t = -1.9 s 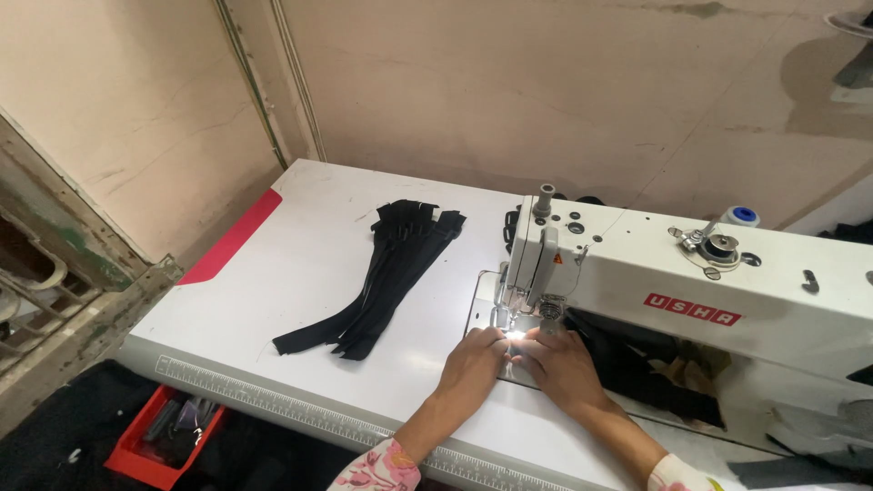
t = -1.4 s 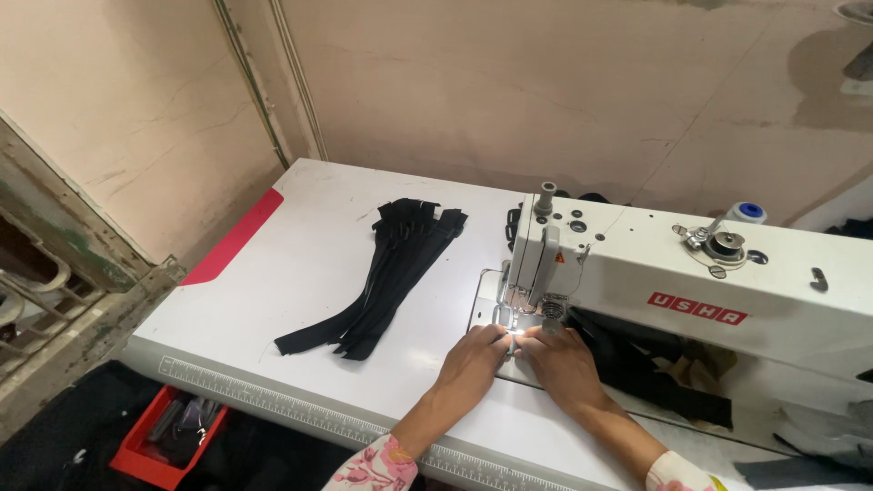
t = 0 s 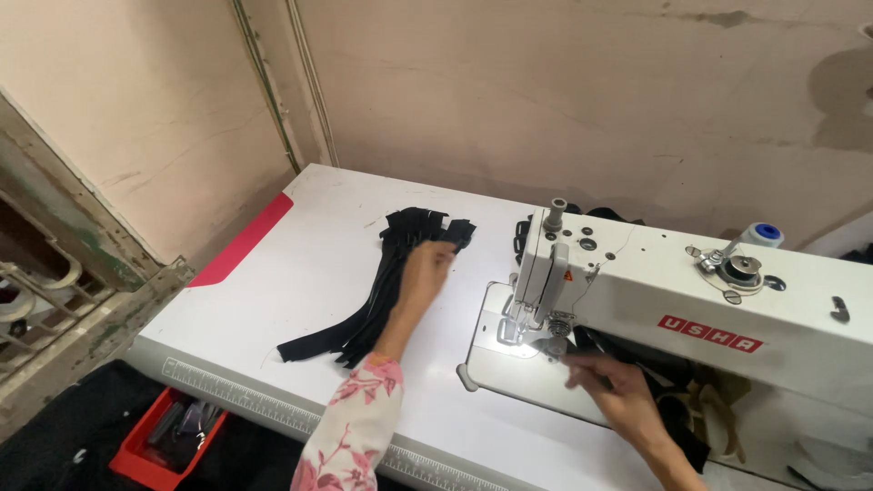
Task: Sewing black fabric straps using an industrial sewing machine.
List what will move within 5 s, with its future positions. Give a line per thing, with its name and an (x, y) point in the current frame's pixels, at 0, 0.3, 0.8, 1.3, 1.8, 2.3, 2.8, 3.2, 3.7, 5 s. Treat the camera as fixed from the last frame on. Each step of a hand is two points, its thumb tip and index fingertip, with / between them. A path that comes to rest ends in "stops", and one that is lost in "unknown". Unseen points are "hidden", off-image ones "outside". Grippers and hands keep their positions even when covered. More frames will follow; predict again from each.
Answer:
black fabric strap with buckle: (363, 312) (333, 337) (395, 327) outside (579, 485) (627, 440) (660, 473) (647, 446) (639, 447) (654, 393)
left hand: (449, 256)/(451, 247) (384, 237)/(379, 211) (420, 242)/(418, 236) (524, 416)/(545, 420) (537, 439)/(540, 440) (520, 423)/(523, 425) (536, 462)/(547, 455) (541, 465)/(549, 453) (545, 475)/(533, 465) (515, 372)/(520, 359)
right hand: (582, 372)/(575, 364) (598, 360)/(580, 360) (557, 390)/(545, 378) (550, 437)/(541, 424) (560, 450)/(550, 446) (641, 430)/(647, 409) (573, 474)/(565, 453) (568, 483)/(561, 459) (562, 474)/(553, 463) (536, 378)/(532, 362)

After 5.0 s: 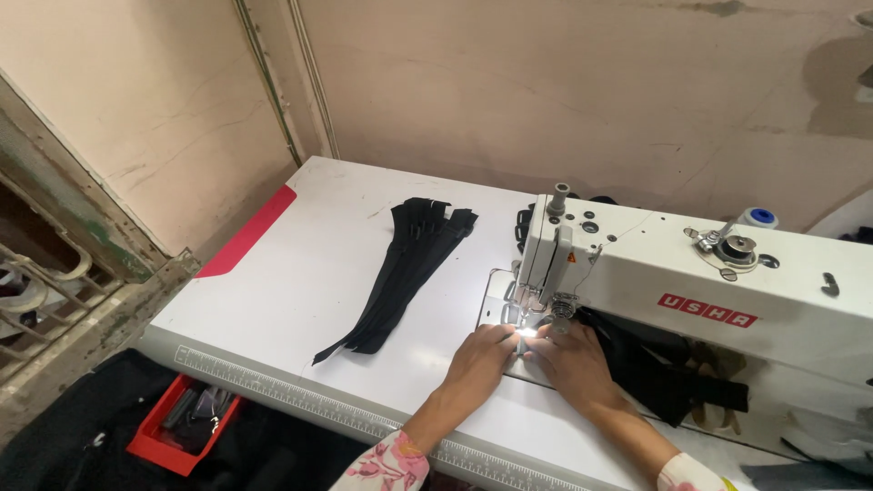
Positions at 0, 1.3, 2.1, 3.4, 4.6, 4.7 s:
black fabric strap with buckle: (378, 289) (378, 289) (389, 272) (567, 467) (631, 420) (629, 418)
left hand: (511, 355)/(517, 342) (510, 333)/(515, 320) (394, 222)/(390, 224) (521, 436)/(528, 428) (516, 416)/(522, 415) (516, 414)/(522, 413)
right hand: (532, 360)/(528, 345) (528, 338)/(530, 328) (552, 347)/(551, 338) (546, 441)/(535, 432) (660, 429)/(673, 428) (654, 421)/(661, 406)

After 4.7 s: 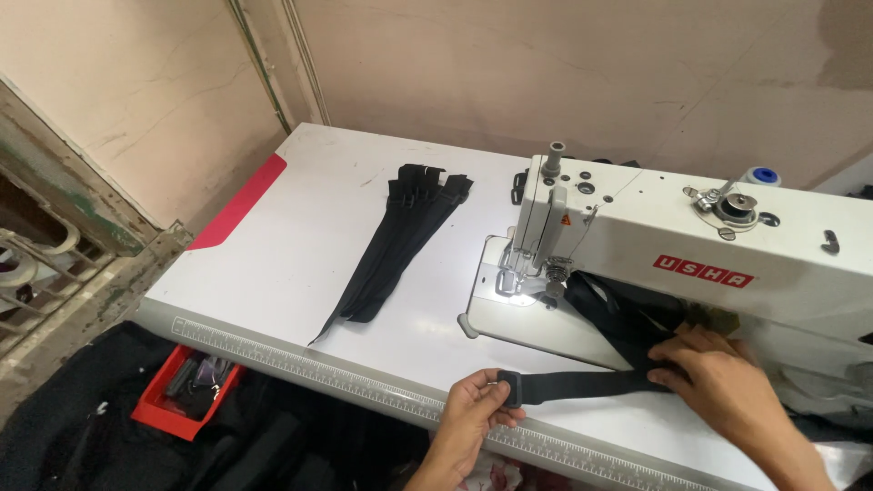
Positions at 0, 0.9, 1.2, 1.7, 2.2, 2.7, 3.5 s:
black fabric strap with buckle: (621, 383) (635, 386) (631, 378) (627, 376) (629, 378) (645, 396) (615, 334)
left hand: (509, 381)/(515, 381) (525, 399)/(533, 386) (526, 403)/(532, 387) (531, 412)/(532, 392) (530, 411)/(520, 401) (528, 389)/(520, 381) (506, 319)/(510, 302)
right hand: (646, 386)/(654, 371) (556, 414)/(554, 399) (555, 420)/(549, 402) (554, 421)/(550, 411) (554, 417)/(549, 408) (548, 389)/(554, 374) (525, 307)/(524, 304)

